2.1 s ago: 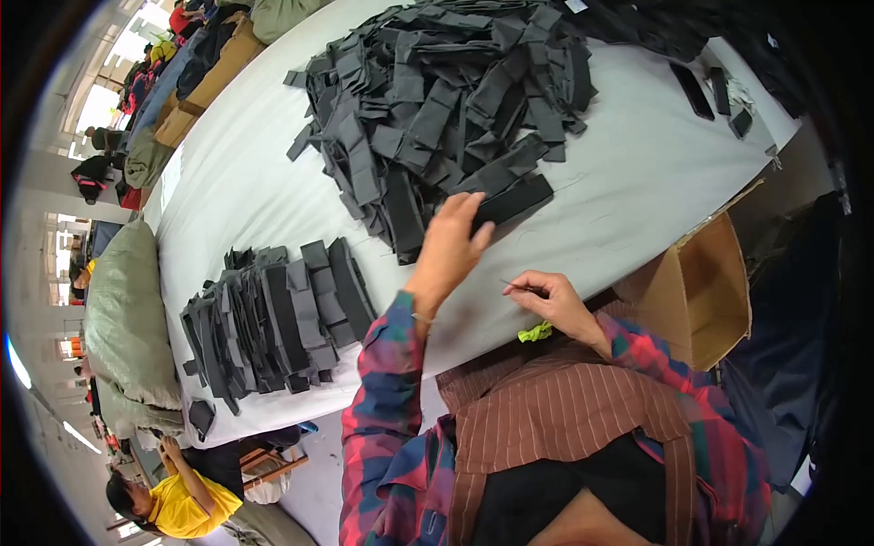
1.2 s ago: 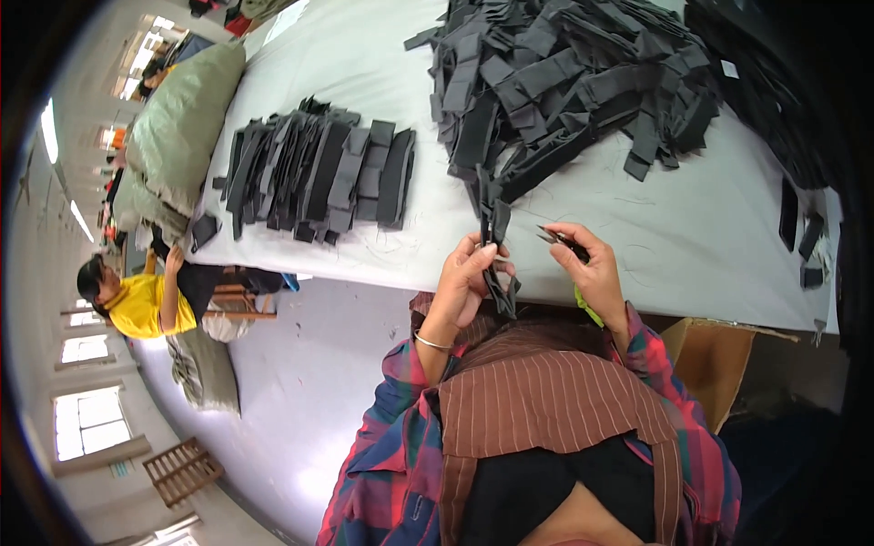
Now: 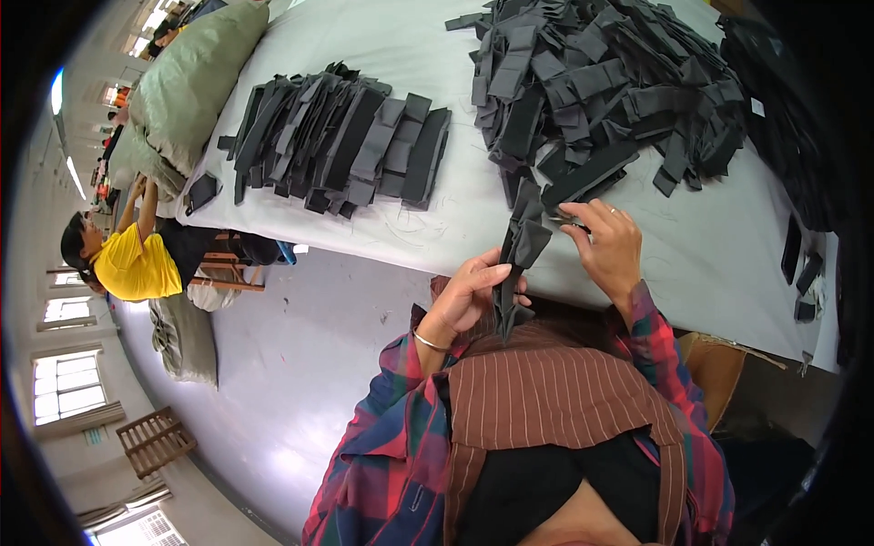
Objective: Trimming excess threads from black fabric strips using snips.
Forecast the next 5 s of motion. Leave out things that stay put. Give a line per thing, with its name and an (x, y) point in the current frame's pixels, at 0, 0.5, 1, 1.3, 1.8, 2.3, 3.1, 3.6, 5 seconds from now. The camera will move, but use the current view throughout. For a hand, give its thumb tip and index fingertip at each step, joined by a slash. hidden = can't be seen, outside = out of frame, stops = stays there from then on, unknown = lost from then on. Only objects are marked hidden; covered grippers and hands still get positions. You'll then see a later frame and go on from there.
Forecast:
black thread snips with green ribbon: (574, 222) (574, 225) (582, 223) (568, 240) (590, 233) (582, 235) (569, 199) (552, 216) (521, 238)
black fabric strip: (516, 259) (506, 268) (512, 262) (547, 249) (568, 254) (559, 261) (540, 240) (496, 248) (501, 269)
black fabric strip: (590, 173) (590, 173) (595, 189) stops
left hand: (504, 263)/(522, 258) (489, 264)/(508, 274) (510, 265)/(516, 256) (545, 279)/(533, 255) (408, 264)/(377, 244) (434, 215)/(428, 193) (504, 241)/(543, 241) (469, 243)/(510, 256) (469, 266)/(507, 283)
right hand: (568, 227)/(570, 211) (570, 230)/(574, 216) (568, 230)/(570, 215) (543, 239)/(550, 216) (564, 240)/(566, 227) (555, 247)/(555, 224) (546, 210)/(541, 203) (536, 227)/(544, 200) (522, 239)/(527, 230)

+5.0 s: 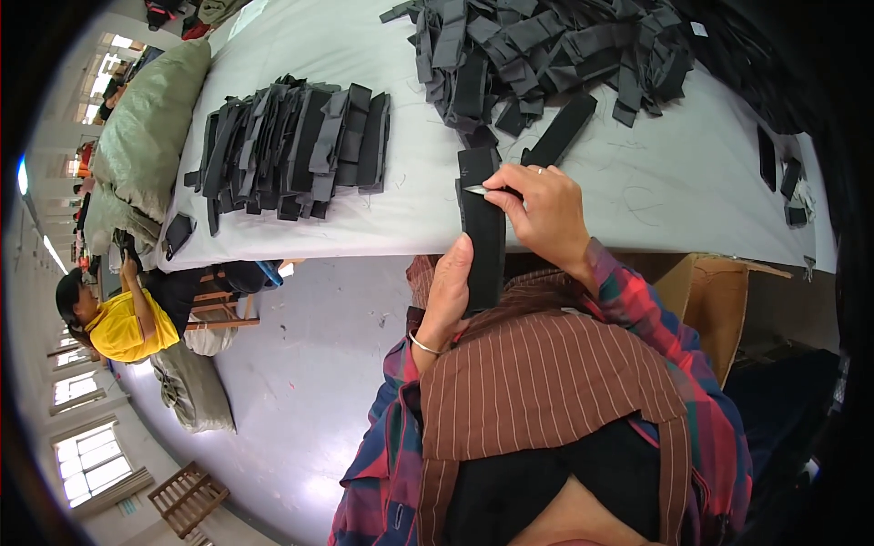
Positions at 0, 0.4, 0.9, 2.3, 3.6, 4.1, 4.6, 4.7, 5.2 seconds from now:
black thread snips with green ribbon: (494, 192) (505, 210) (490, 222) (499, 231) (484, 235) (490, 219) (518, 198) (510, 197) (507, 208)
black fabric strip: (482, 229) (420, 208) (435, 211) (443, 214) (449, 213) (439, 204) (484, 187) (481, 191) (481, 212)
left hand: (449, 234)/(492, 245) (381, 213)/(435, 210) (399, 216)/(463, 225) (404, 216)/(469, 225) (417, 219)/(468, 224) (417, 212)/(457, 206) (270, 270)/(246, 237) (224, 299)/(189, 276) (221, 292)/(198, 263)
right hand: (496, 194)/(499, 183) (499, 219)/(491, 200) (489, 228)/(483, 215) (497, 240)/(494, 226) (480, 240)/(479, 229) (481, 232)/(482, 214) (503, 210)/(499, 192) (493, 213)/(485, 198) (492, 231)/(484, 218)

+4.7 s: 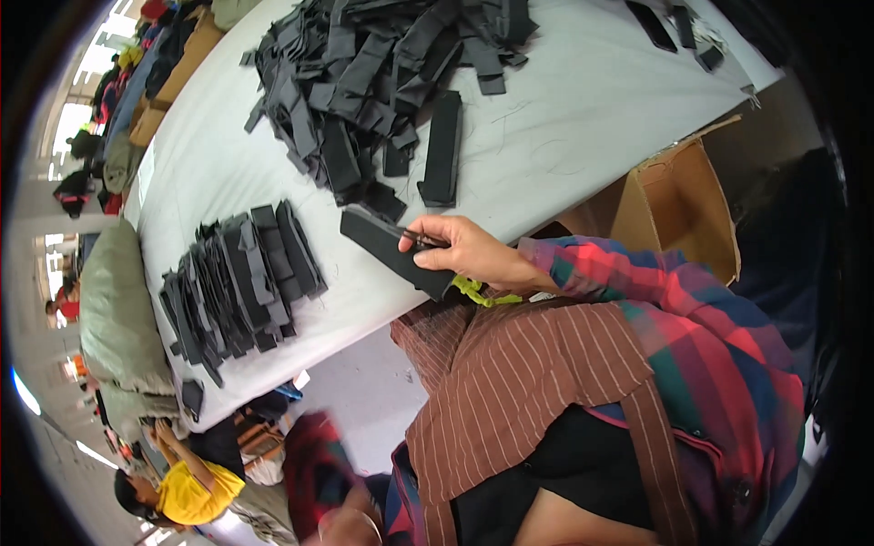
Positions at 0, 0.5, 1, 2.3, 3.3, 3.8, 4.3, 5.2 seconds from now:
black thread snips with green ribbon: (425, 240) (428, 252) (442, 257) (431, 276) (437, 272) (425, 226) (415, 233) (418, 242)
black fabric strip: (396, 251) (407, 269) (420, 277) (399, 291) (399, 287) (417, 276) (412, 285) (419, 297)
left hand: (241, 456)/(208, 450) (237, 450)/(209, 436) (257, 476)/(236, 458) (407, 302)/(400, 285) (424, 295)/(412, 282) (439, 311)/(422, 280) (411, 304)/(409, 294) (428, 326)/(429, 294)
right hand: (417, 264)/(404, 255) (426, 280)/(413, 272) (439, 285)/(428, 280) (417, 288)/(406, 282) (431, 285)/(417, 273) (413, 250)/(416, 250) (407, 262)/(419, 264) (407, 266)/(415, 266)

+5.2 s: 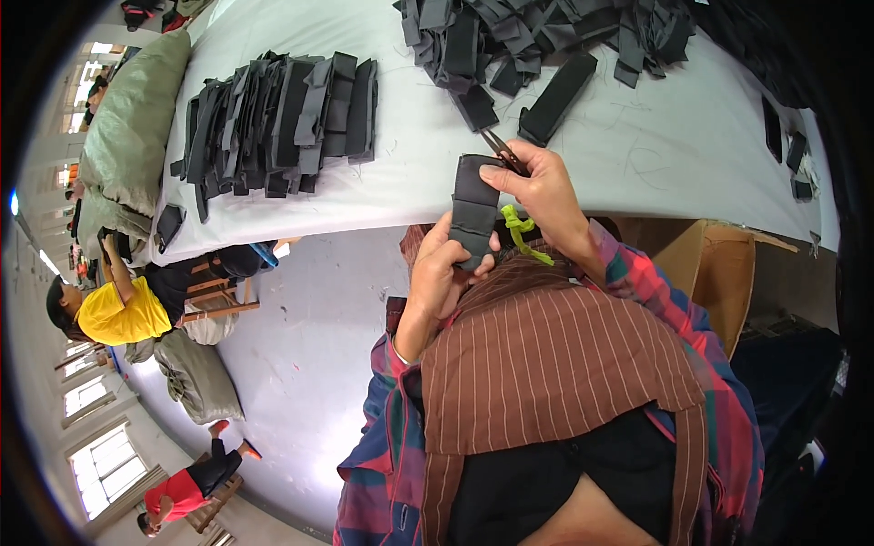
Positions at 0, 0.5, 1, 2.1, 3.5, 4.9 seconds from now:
black thread snips with green ribbon: (505, 154) (507, 135) (519, 147) (485, 189) (509, 219) (525, 210)
black fabric strip: (475, 207) (472, 195) (458, 193) (462, 191) (471, 169) (468, 192)
left hand: (467, 241)/(483, 212) (459, 240)/(472, 217) (447, 220)/(447, 195) (451, 234)/(452, 199) (478, 189)/(453, 157) (476, 200)/(459, 175)
right hand: (482, 171)/(489, 175) (485, 157)/(487, 159) (491, 159)/(490, 142) (481, 199)/(480, 182) (504, 219)/(503, 211) (522, 215)/(524, 203)

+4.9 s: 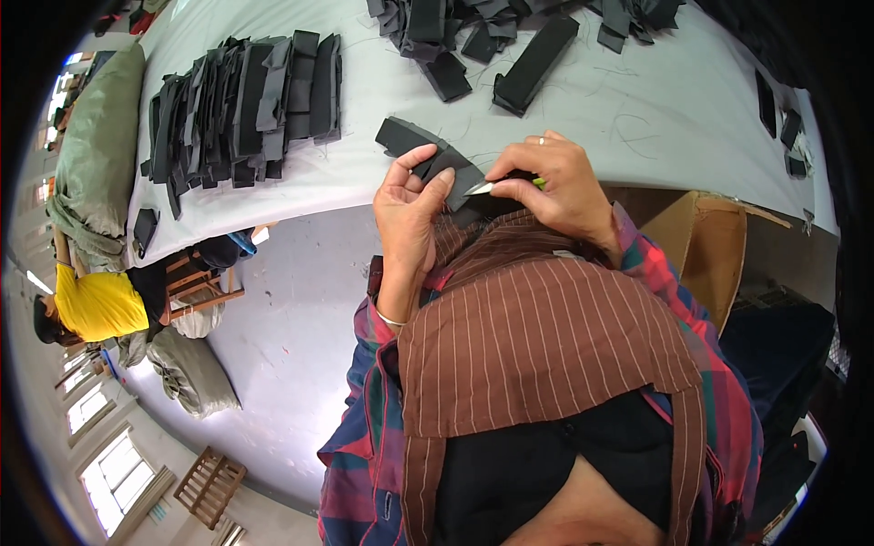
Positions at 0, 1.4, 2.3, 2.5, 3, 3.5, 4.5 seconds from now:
black thread snips with green ribbon: (501, 184) (493, 118) (465, 123) (452, 126) (478, 127) (485, 147) (488, 100)
black fabric strip: (440, 167) (451, 206) (456, 205) (460, 205) (454, 201) (450, 207) (461, 178)
left hand: (448, 175)/(429, 149) (426, 153)/(435, 137) (452, 139)/(455, 126) (457, 135)/(459, 129) (434, 136)/(435, 136) (425, 140)/(428, 141) (416, 118)/(431, 112)
right hand: (498, 190)/(501, 177) (488, 131)/(473, 106) (462, 127)/(462, 116) (451, 136)/(448, 123) (484, 136)/(476, 118) (472, 144)/(474, 126) (479, 111)/(475, 90)

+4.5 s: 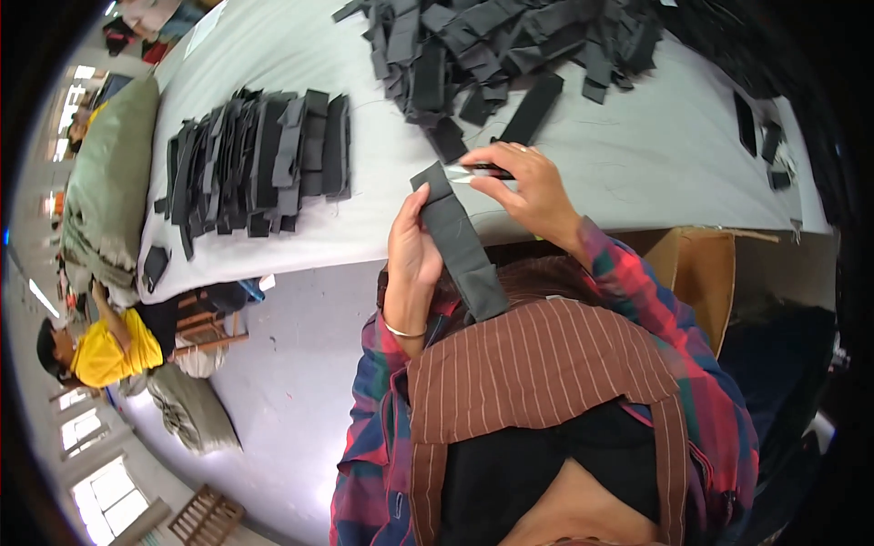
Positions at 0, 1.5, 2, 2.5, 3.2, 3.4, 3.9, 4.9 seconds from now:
black thread snips with green ribbon: (481, 172) (466, 232) (476, 191) (486, 195) (507, 195) (531, 190) (521, 242) (512, 216)
black fabric strip: (459, 242) (463, 248) (456, 239) (449, 235) (457, 228) (481, 191) (473, 198) (415, 198)
left hand: (419, 187)/(431, 182) (432, 189)/(429, 187) (447, 227)/(444, 199) (415, 233)/(438, 219) (445, 245)/(444, 209) (463, 205)/(460, 172) (429, 195)/(451, 184) (430, 215)/(413, 177)
right hand: (474, 183)/(469, 163) (460, 240)/(463, 229) (450, 201)/(450, 179) (458, 208)/(457, 194) (484, 229)/(471, 211) (508, 209)/(508, 198) (511, 253)/(508, 254) (504, 228)/(496, 208)

